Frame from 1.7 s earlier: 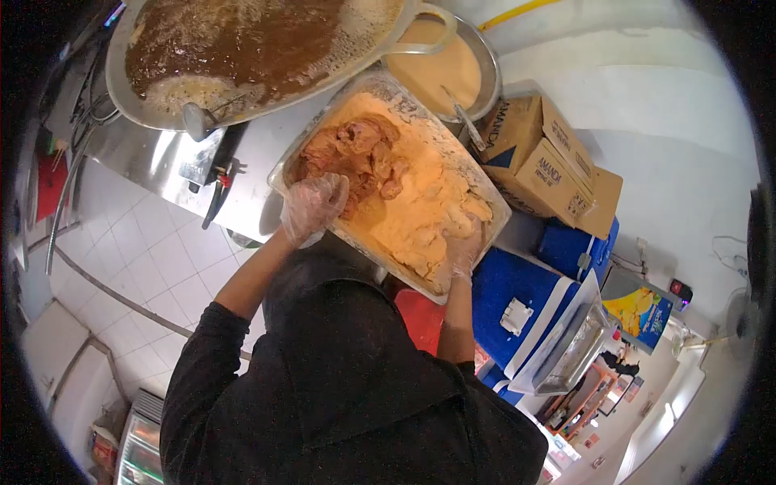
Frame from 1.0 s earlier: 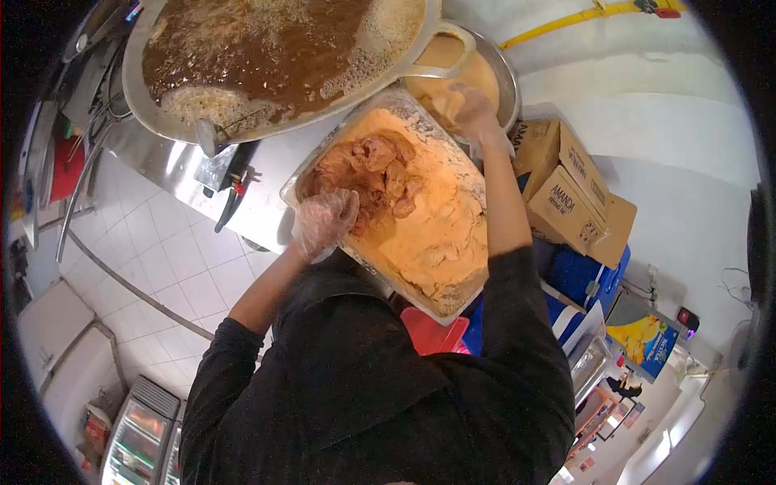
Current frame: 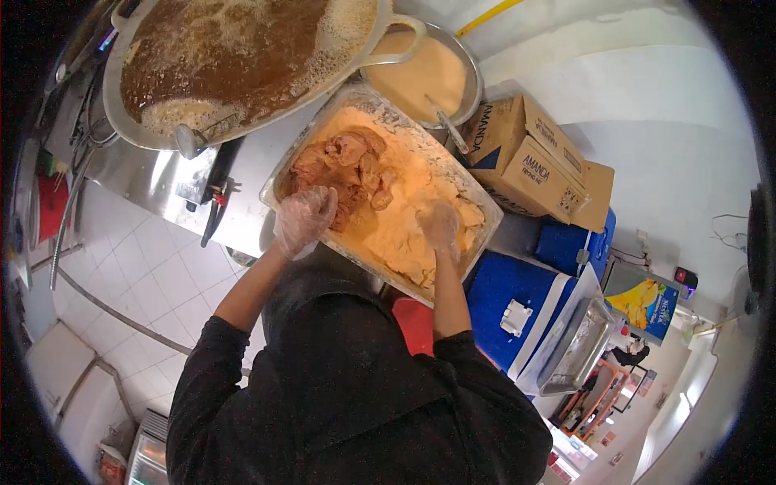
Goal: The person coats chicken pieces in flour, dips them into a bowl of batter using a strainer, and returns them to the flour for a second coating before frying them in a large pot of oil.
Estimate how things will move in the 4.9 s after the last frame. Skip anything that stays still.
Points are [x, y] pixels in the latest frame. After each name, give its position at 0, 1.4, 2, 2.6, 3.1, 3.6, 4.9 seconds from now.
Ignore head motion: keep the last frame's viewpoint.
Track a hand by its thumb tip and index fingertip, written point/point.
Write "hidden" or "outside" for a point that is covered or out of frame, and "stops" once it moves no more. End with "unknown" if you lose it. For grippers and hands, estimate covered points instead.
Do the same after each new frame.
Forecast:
handful of floured chicken: [427, 212] [415, 206] [452, 230] [437, 81] hidden hidden hidden
handful of floured chicken: hidden hidden hidden hidden hidden [462, 216] [414, 84]
right hand: [419, 217]/[429, 211] [417, 207]/[429, 201] [441, 237]/[452, 222] [448, 80]/[450, 73] [496, 114]/[492, 104] [457, 213]/[462, 204] [412, 81]/[420, 78]

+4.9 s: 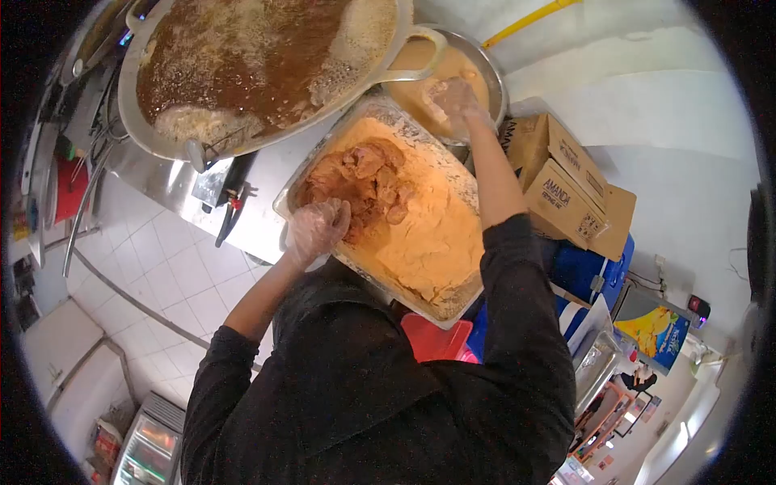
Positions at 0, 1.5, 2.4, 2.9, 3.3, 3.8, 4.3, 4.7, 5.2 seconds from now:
handful of floured chicken: hidden [452, 270] [446, 66] hidden hidden hidden hidden hidden hidden
handful of floured chicken: hidden hidden hidden hidden hidden [453, 252] [411, 260] [459, 196] [443, 105]
right hand: [435, 94]/[443, 91] [448, 272]/[454, 260] [441, 65]/[446, 58] [452, 258]/[470, 243] [465, 235]/[480, 231] [443, 257]/[460, 243] [403, 265]/[417, 248] [456, 198]/[458, 177] [458, 99]/[460, 85]

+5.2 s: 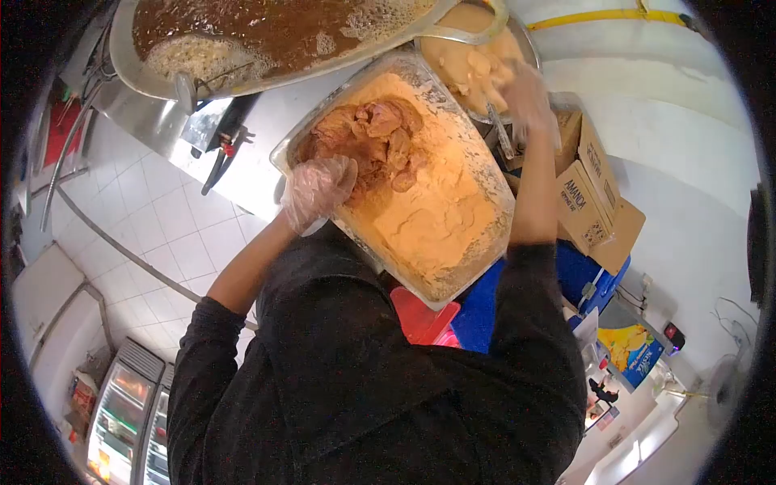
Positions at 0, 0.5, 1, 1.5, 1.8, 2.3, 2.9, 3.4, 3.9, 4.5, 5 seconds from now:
handful of floured chicken: hidden hidden hidden hidden [421, 256] [432, 250] [469, 251] [482, 69] hidden hidden hidden
right hand: [497, 75]/[501, 61] [446, 232]/[466, 211] [449, 258]/[451, 248] [424, 248]/[428, 242] [418, 252]/[419, 247] [425, 251]/[435, 244] [468, 236]/[476, 224] [481, 73]/[493, 58] [453, 238]/[465, 226] [429, 258]/[446, 243] [424, 265]/[440, 241]

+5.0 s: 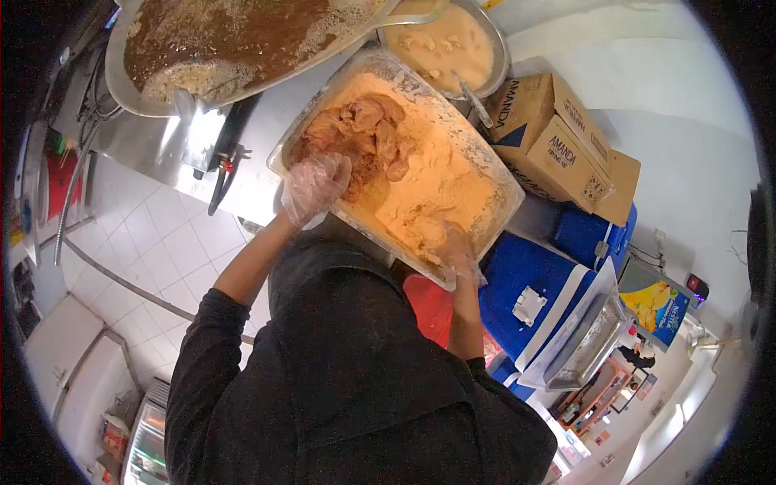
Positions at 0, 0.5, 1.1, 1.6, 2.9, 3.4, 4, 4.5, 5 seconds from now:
handful of floured chicken: [433, 233] [442, 232] [466, 209] [463, 23] stops
right hand: [430, 247]/[442, 222] [437, 239]/[441, 229] [457, 212]/[471, 190] [460, 25]/[464, 11] [404, 194]/[405, 182] [439, 244]/[445, 217] [458, 205]/[463, 197] [438, 180]/[442, 179] [467, 86]/[473, 85]

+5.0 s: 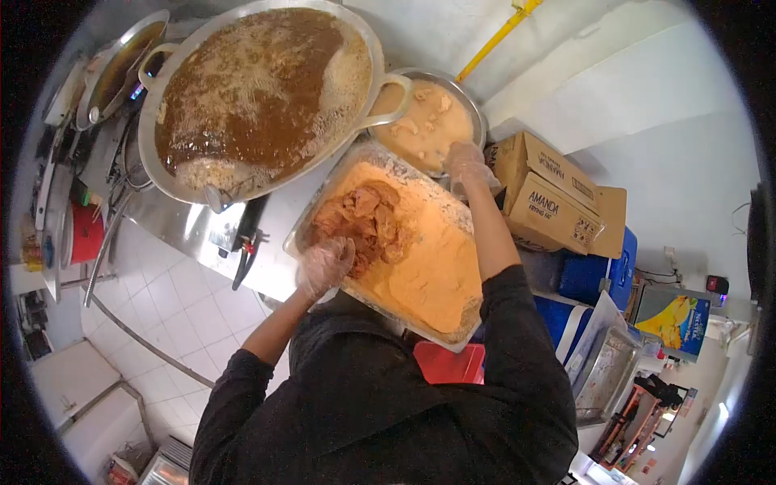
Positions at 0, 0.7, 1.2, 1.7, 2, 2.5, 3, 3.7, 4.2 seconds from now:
metal mesh strainer: [451, 155] [442, 148] [448, 123] [442, 133] [427, 147] [426, 126] [442, 152] [490, 110] [443, 200]
scoop of battered chicken pieces: hidden hidden hidden hidden hidden [413, 102] [436, 119] [487, 73] [432, 167]
right hand: [449, 163]/[455, 160] [441, 156]/[437, 160] [448, 160]/[449, 160] [449, 164]/[449, 166] [442, 151]/[437, 162] [443, 152]/[435, 165] [459, 181]/[451, 191] [499, 167]/[492, 176] [445, 263]/[446, 260]

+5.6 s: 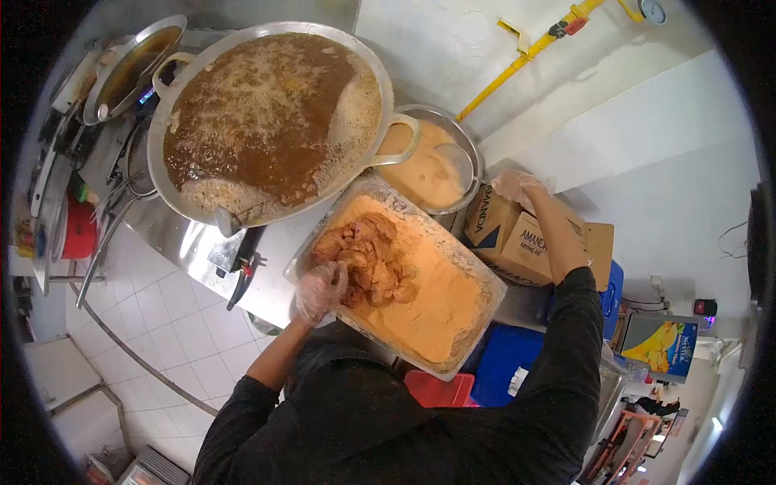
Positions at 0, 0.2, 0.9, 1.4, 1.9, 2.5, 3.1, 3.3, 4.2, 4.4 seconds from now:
metal mesh strainer: [462, 171] [453, 184] [410, 180] [422, 168] [424, 169] [485, 151] [465, 173] [482, 151] [446, 258] [455, 175]
scoop of battered chicken pieces: hidden hidden [394, 138] [418, 134] [418, 142] [485, 116] [459, 140] [483, 112] [375, 255] [375, 255]
right hand: [498, 186]/[502, 193] [487, 204]/[494, 210] [440, 198]/[434, 210] [434, 195]/[431, 204] [443, 198]/[437, 212] [497, 202]/[487, 214] [472, 223]/[462, 230] [486, 208]/[478, 215] [449, 338]/[447, 335] [478, 249]/[481, 252]

